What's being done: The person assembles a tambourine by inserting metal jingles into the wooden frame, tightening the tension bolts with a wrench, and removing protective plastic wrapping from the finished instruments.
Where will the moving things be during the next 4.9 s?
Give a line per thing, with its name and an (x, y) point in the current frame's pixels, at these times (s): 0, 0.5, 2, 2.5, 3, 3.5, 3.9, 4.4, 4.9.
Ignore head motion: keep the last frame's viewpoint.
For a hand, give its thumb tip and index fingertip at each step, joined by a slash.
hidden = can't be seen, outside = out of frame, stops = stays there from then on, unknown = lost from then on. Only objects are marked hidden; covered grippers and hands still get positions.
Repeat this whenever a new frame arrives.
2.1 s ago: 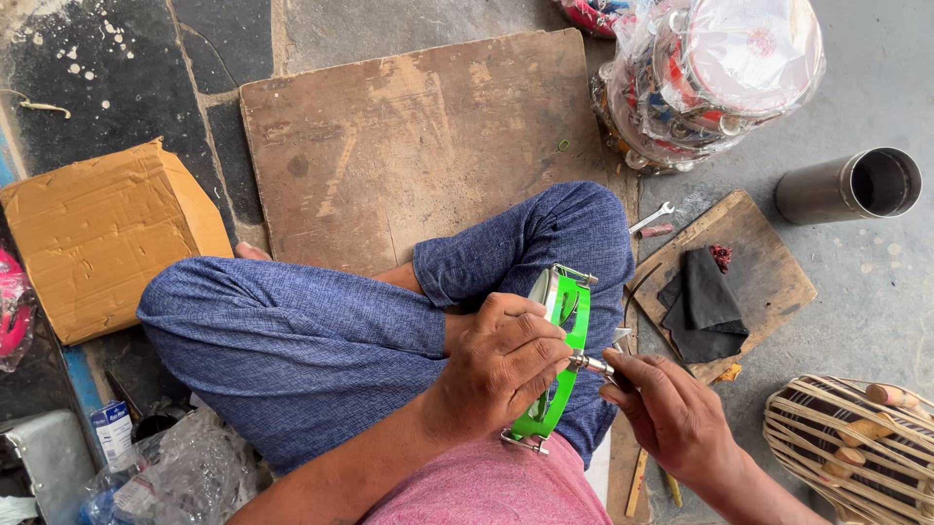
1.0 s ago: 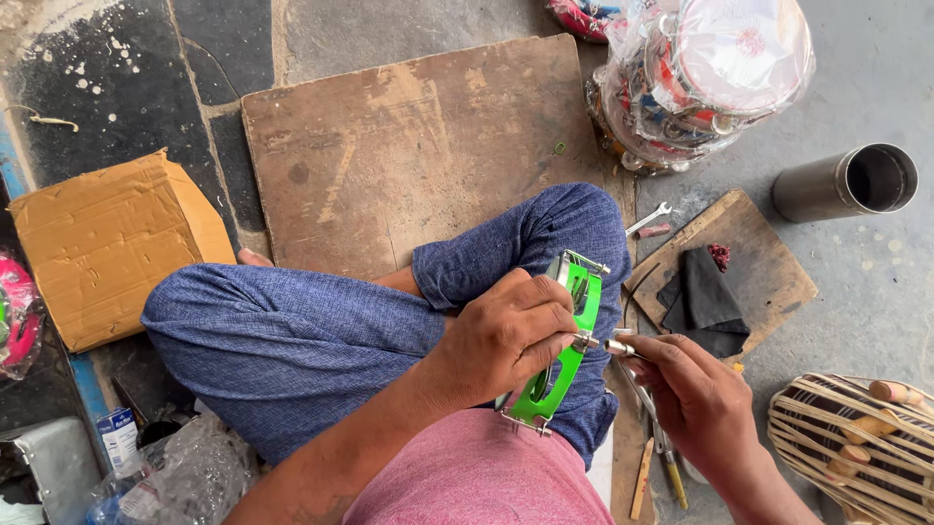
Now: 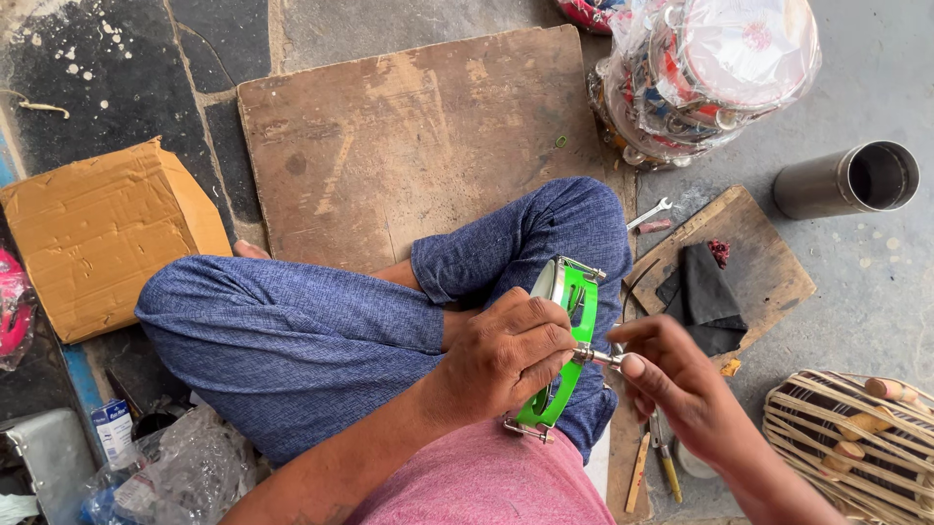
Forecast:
small metal socket wrench: (614, 362) (610, 371) (625, 362) (621, 380) (612, 376) (606, 383) (605, 389) (666, 411) (635, 363)
left hand: (573, 359)/(572, 347) (572, 372)/(571, 356) (588, 353)/(579, 340) (589, 373)/(581, 356) (575, 370)/(566, 356) (573, 375)/(563, 361) (604, 282)/(592, 260) (573, 285)/(575, 280) (585, 350)/(587, 335)
right hand: (632, 360)/(614, 348) (623, 350)/(627, 388) (632, 374)/(631, 349) (637, 361)/(634, 400) (609, 392)/(620, 357) (622, 368)/(618, 412) (627, 374)/(621, 421) (687, 396)/(685, 440) (644, 376)/(642, 350)

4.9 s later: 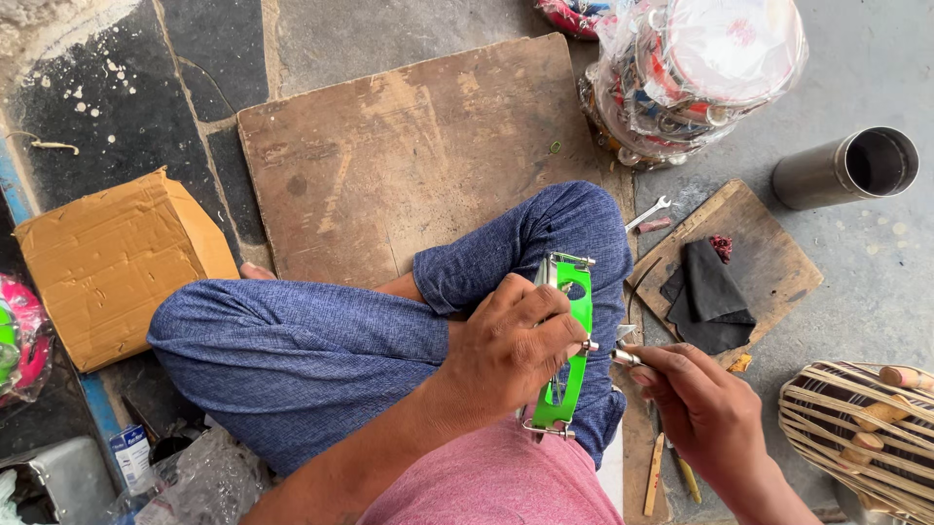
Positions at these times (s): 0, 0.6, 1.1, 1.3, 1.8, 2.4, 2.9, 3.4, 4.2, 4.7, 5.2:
green tambourine: (562, 346) (565, 343) (555, 343) (564, 342) (566, 345) (565, 362) (546, 353) (551, 349) (544, 346) stops
small metal socket wrench: (630, 360) (614, 367) (608, 369) (621, 365) (618, 367) (611, 402) (624, 381) (610, 358) (606, 346) stops
left hand: (577, 350)/(578, 334) (578, 360)/(583, 342) (575, 356)/(579, 341) (586, 357)/(587, 339) (586, 361)/(588, 345) (590, 362)/(587, 346) (567, 333)/(561, 321) (573, 352)/(572, 338) (570, 341)/(569, 328) (567, 352)/(565, 337) (563, 348)/(562, 334)
right hand: (640, 373)/(637, 347) (619, 374)/(614, 371) (626, 353)/(611, 393) (624, 374)/(621, 340) (609, 380)/(626, 353) (628, 384)/(611, 417) (636, 394)/(622, 376) (613, 369)/(619, 347) (603, 355)/(606, 326) (620, 345)/(606, 377) (598, 372)/(606, 333)

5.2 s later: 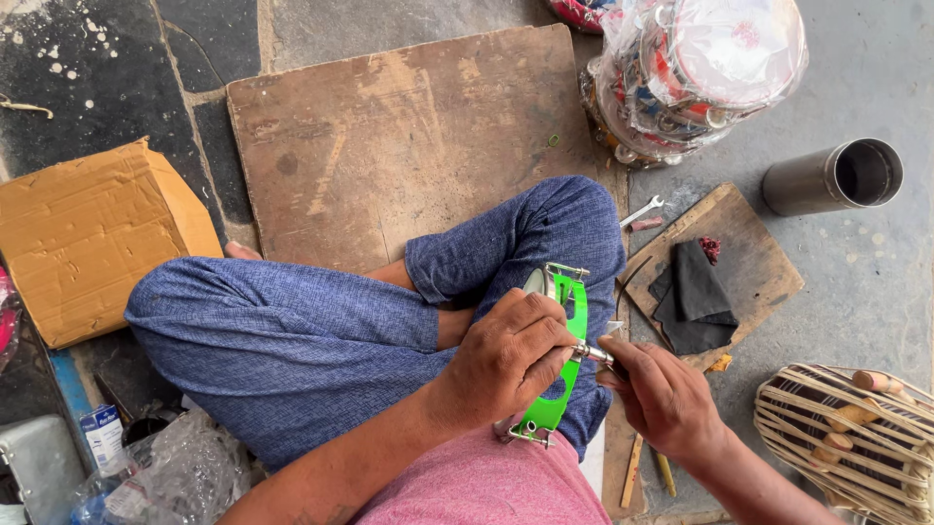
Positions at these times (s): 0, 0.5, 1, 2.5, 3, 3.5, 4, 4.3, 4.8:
green tambourine: (543, 353) (549, 335) (540, 350) (552, 356) (550, 356) (540, 363) (550, 346) (550, 346) (550, 355)
small metal socket wrench: (606, 359) (595, 395) (576, 424) (606, 369) (605, 369) (594, 387) (611, 346) (604, 346) (606, 362)
left hand: (569, 355)/(569, 341) (555, 406)/(567, 383) (575, 314)/(571, 301) (571, 370)/(573, 359) (568, 364)/(567, 354) (575, 286)/(567, 275) (564, 332)/(567, 321) (565, 338)/(567, 325) (568, 361)/(574, 346)
right hand: (598, 378)/(609, 340) (604, 400)/(588, 391) (577, 437)/(577, 406) (622, 386)/(605, 361) (598, 384)/(607, 355) (599, 394)/(601, 401) (627, 367)/(613, 331) (614, 364)/(607, 328) (623, 355)/(608, 390)

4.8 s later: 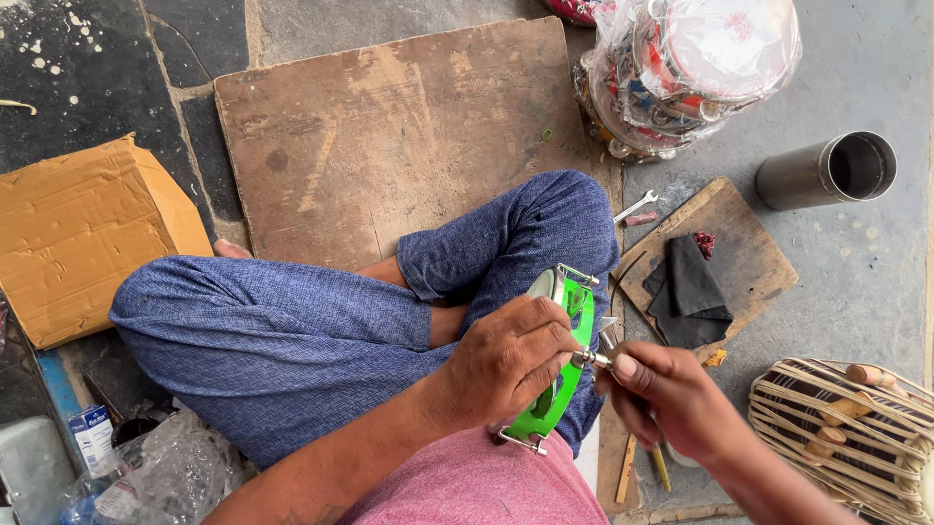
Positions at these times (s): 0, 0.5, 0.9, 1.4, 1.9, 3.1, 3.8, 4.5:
small metal socket wrench: (604, 363) (606, 358) (602, 366) (585, 378) (618, 350) (610, 372) (600, 363) (582, 419)
left hand: (566, 363)/(573, 348) (561, 357)/(567, 344) (562, 361)/(565, 347) (576, 277)/(566, 258) (575, 339)/(577, 327) (571, 369)/(581, 350) (560, 368)/(569, 348) (570, 324)/(569, 302)
right hand: (622, 356)/(607, 391) (602, 380)/(618, 337) (618, 355)/(607, 396) (609, 381)/(600, 420) (622, 363)/(617, 336) (622, 367)/(614, 391) (615, 358)/(611, 387) (596, 412)/(584, 442)

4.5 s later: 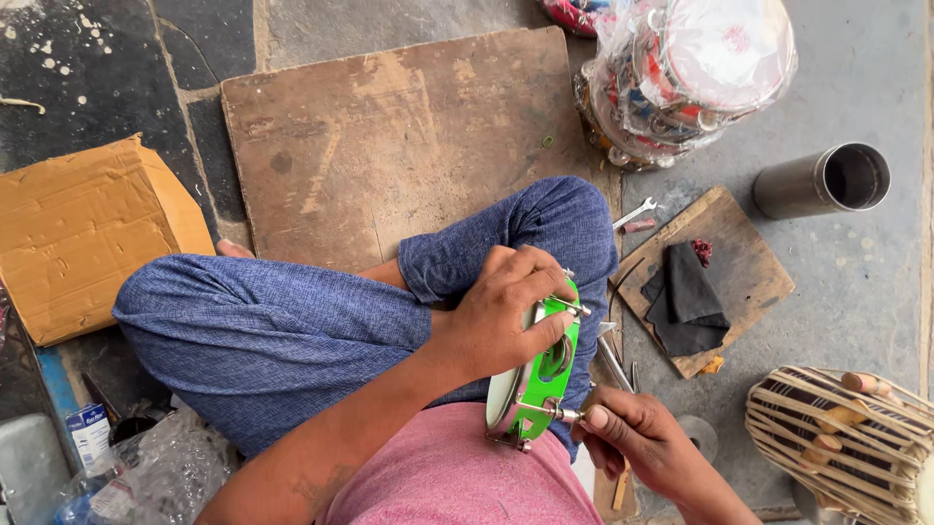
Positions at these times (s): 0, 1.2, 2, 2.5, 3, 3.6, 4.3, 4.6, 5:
green tambourine: (534, 360) (545, 355) (541, 341) (506, 343) (521, 347) (522, 352) (516, 328) stops
small metal socket wrench: (578, 417) (602, 367) (586, 393) (583, 407) (581, 326) (585, 345) (566, 418) (594, 329) (583, 324)
left hand: (566, 321)/(565, 300) (561, 361)/(568, 346) (551, 395)/(560, 377) (537, 304)/(549, 290) (542, 315)/(544, 306) (553, 334)/(555, 324) (533, 293)/(534, 283) (543, 310)/(544, 298) (542, 312)/(543, 300)
right hand: (592, 409)/(580, 440) (617, 352)/(603, 382) (604, 395)/(596, 424) (590, 417)/(589, 408) (584, 344)/(590, 322) (605, 339)/(596, 376) (580, 442)/(579, 413) (598, 341)/(604, 325) (581, 334)/(589, 309)

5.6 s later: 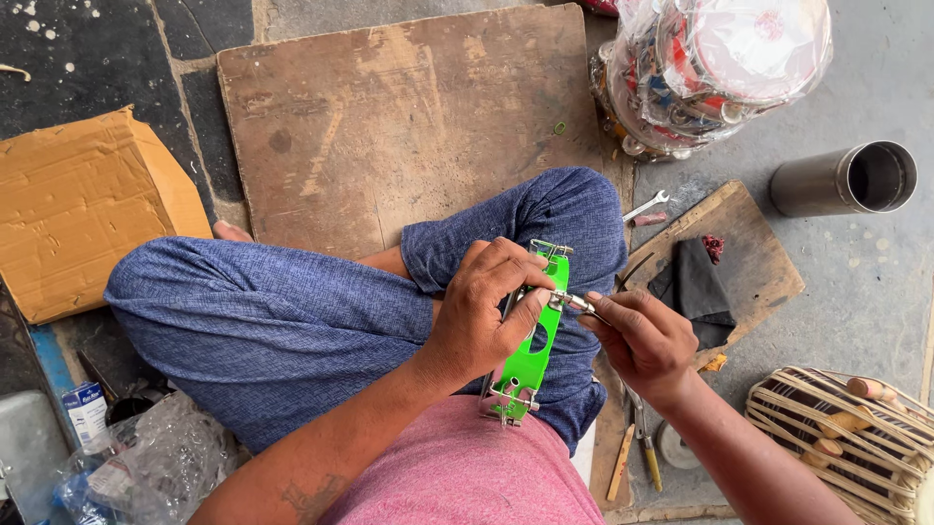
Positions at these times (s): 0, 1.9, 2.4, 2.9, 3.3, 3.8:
green tambourine: (527, 332) (582, 334) (545, 391) (542, 381) (540, 381) (532, 382)
small metal socket wrench: (587, 308) (620, 371) (643, 473) (600, 382) (595, 390) (586, 401)
left hand: (543, 295)/(547, 286) (584, 274)/(563, 243) (567, 313)/(568, 304) (557, 381)/(570, 368) (555, 390)/(568, 375) (550, 405)/(558, 389)
right hand: (578, 316)/(591, 295) (621, 370)/(623, 385) (656, 457)/(642, 467) (604, 400)/(608, 376) (591, 400)/(603, 370) (606, 390)/(603, 439)

